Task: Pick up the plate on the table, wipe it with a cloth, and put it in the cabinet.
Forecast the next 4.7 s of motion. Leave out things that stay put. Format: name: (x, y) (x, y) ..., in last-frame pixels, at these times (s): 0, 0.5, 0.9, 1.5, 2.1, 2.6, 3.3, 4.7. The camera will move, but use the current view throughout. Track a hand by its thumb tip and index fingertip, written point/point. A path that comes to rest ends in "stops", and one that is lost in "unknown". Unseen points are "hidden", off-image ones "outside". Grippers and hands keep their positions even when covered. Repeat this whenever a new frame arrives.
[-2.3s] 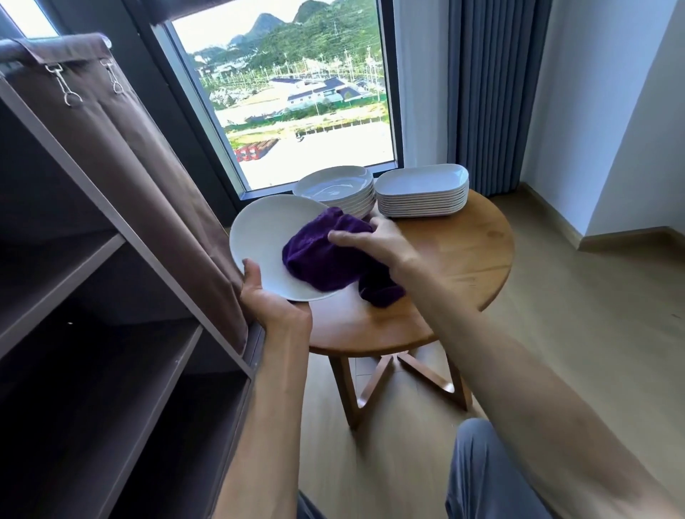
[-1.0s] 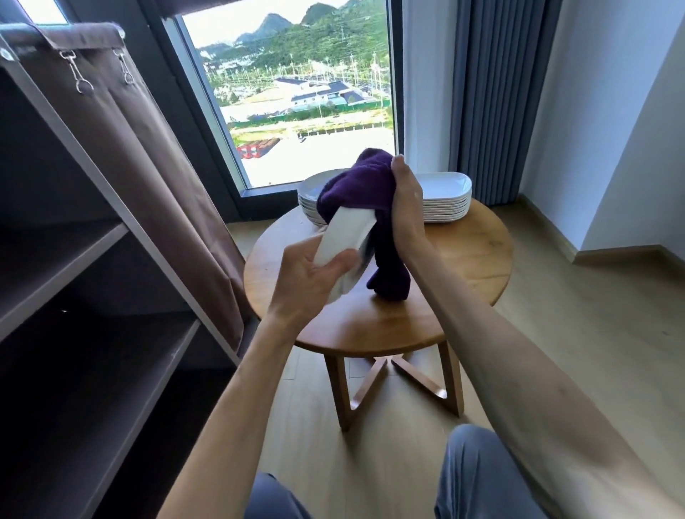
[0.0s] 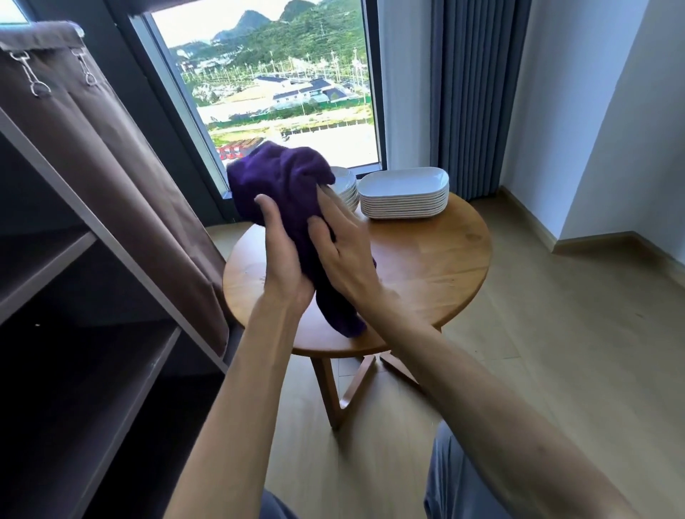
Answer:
purple cloth: (291, 198) (329, 243) (347, 245) (347, 261) (384, 270) (377, 262) stops
round white plate: (312, 237) (309, 230) (319, 247) (313, 238) (311, 235) (309, 221) (245, 215) hidden
left hand: (258, 198)/(309, 186) (328, 218)/(333, 204) (355, 239)/(329, 218) (313, 229)/(315, 222) (297, 229)/(285, 213) (333, 251)/(333, 236) (256, 255)/(177, 212) unknown
right hand: (318, 216)/(308, 186) (321, 153)/(319, 185) (352, 162)/(356, 194) (315, 194)/(322, 185) (384, 219)/(388, 226) (344, 211)/(347, 184) (302, 186)/(298, 187) outside

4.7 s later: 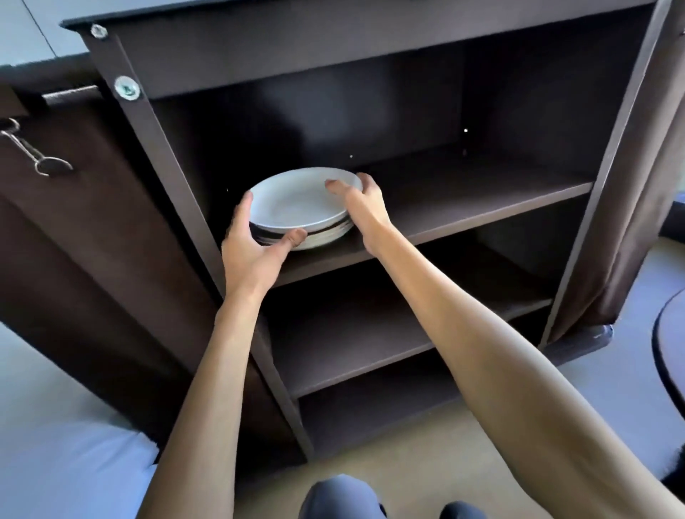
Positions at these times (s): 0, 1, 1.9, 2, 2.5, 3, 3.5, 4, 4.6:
round white plate: (304, 199) (309, 216) hidden hidden hidden hidden hidden hidden hidden
left hand: (301, 227)/(248, 190) (420, 208)/(423, 209) outside outside outside outside outside outside outside
right hand: (327, 183)/(347, 177) (502, 203)/(500, 195) outside outside outside outside outside outside outside

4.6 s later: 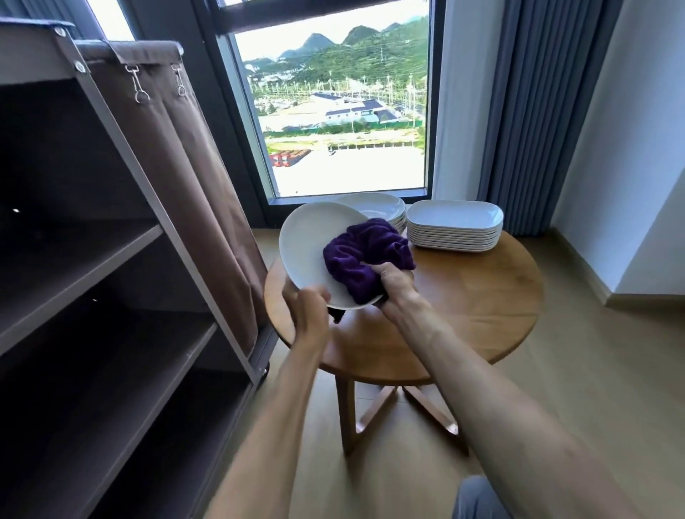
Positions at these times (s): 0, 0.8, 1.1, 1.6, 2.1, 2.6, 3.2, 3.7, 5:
purple cloth: (364, 255) (373, 243) (381, 235) (336, 219) (353, 225) (336, 245) (355, 290) (358, 231) (382, 290)
round white plate: (330, 255) (330, 239) (349, 259) (368, 267) (352, 256) (352, 257) (337, 238) (354, 242) (354, 231)
left hand: (329, 297)/(318, 263) (350, 290)/(326, 245) (323, 275)/(328, 254) (336, 230)/(339, 220) (330, 227)/(327, 207) (323, 223)/(331, 214) (326, 229)/(312, 215) (347, 234)/(324, 212) (350, 232)/(325, 208)
right hand: (355, 270)/(365, 260) (364, 259)/(374, 247) (373, 245)/(388, 230) (331, 233)/(339, 206) (365, 205)/(372, 185) (323, 221)/(322, 211) (334, 265)/(331, 254) (359, 213)/(363, 208) (360, 262)/(359, 261)

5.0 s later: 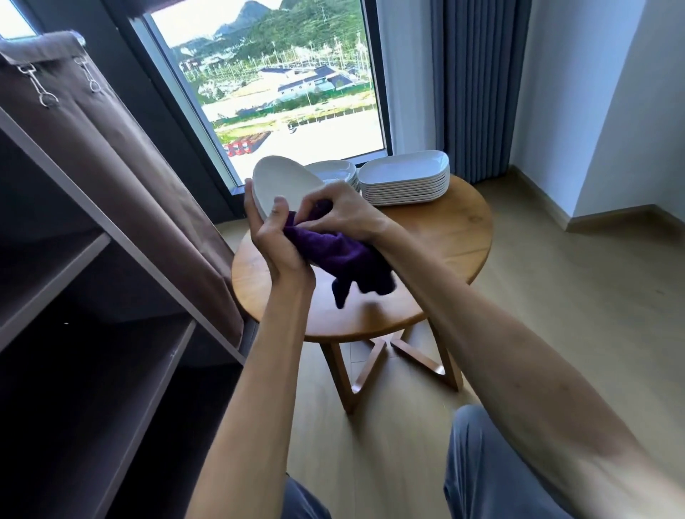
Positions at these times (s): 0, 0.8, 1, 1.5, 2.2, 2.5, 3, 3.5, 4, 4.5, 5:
purple cloth: (342, 255) (338, 261) (334, 248) (383, 215) (335, 270) (354, 251) (363, 202) (372, 219) (344, 221) (340, 212) (368, 219)
round white plate: (298, 201) (305, 213) (282, 228) (264, 240) (297, 211) (303, 209) (309, 206) (299, 213) (287, 208) (310, 244) (313, 225)
left hand: (287, 201)/(260, 182) (300, 216)/(283, 203) (268, 223)/(262, 220) (231, 241)/(239, 230) (286, 224)/(266, 203) (320, 265)/(323, 228) (325, 222)/(314, 221) (260, 213)/(263, 193) (266, 209)/(263, 208) (283, 225)/(291, 220) (275, 228)/(282, 207)
right hand: (304, 230)/(304, 229) (299, 234)/(305, 235) (340, 183)/(336, 202) (353, 165)/(371, 168) (326, 238)/(331, 234) (346, 213)/(347, 213) (352, 137)/(341, 157) (362, 192)/(363, 208) (349, 171)/(346, 199) (311, 171)/(337, 193) (355, 161)/(357, 185)

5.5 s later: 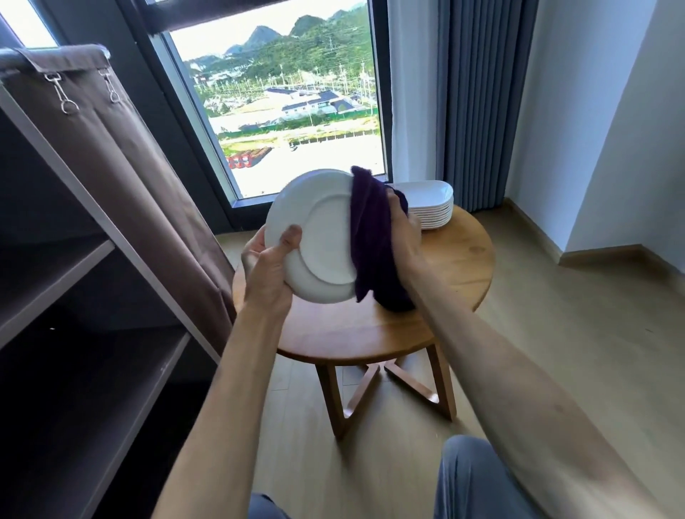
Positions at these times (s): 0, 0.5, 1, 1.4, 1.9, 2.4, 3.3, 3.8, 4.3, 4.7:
purple cloth: (375, 238) (361, 252) (349, 291) (347, 298) (345, 298) (343, 263) (344, 307) (344, 274) (369, 297) (386, 297)
round white plate: (325, 235) (314, 228) (311, 240) (298, 251) (300, 246) (303, 266) (302, 220) (304, 237) (260, 236) (212, 231)
left hand: (303, 231)/(298, 218) (295, 208)/(338, 233) (280, 237)/(321, 235) (279, 259)/(305, 245) (280, 262)/(289, 235) (268, 270)/(279, 239) (299, 229)/(297, 216) (316, 259)/(311, 226) (237, 244)/(239, 220) (154, 241)/(187, 213)
right hand: (383, 189)/(372, 213) (339, 214)/(356, 234) (304, 256)/(336, 274) (304, 270)/(340, 248) (336, 261)/(355, 242) (302, 214)/(320, 213) (301, 261)/(338, 239) (319, 190)/(331, 198) (382, 222)/(385, 206) (271, 216)/(260, 206)

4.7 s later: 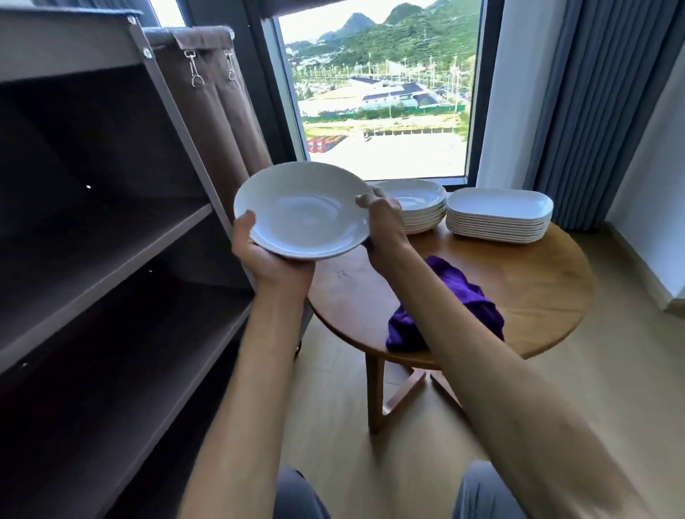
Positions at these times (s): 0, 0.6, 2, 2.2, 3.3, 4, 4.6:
round white plate: (305, 210) (172, 231) outside outside hidden hidden hidden
left hand: (258, 211)/(287, 190) (190, 273)/(91, 241) outside outside (344, 236)/(345, 237) (388, 208)/(376, 211) (370, 195)/(370, 193)
right hand: (360, 204)/(350, 193) (238, 192)/(224, 198) outside outside (405, 274)/(418, 267) (401, 266)/(417, 260) (401, 266)/(418, 259)

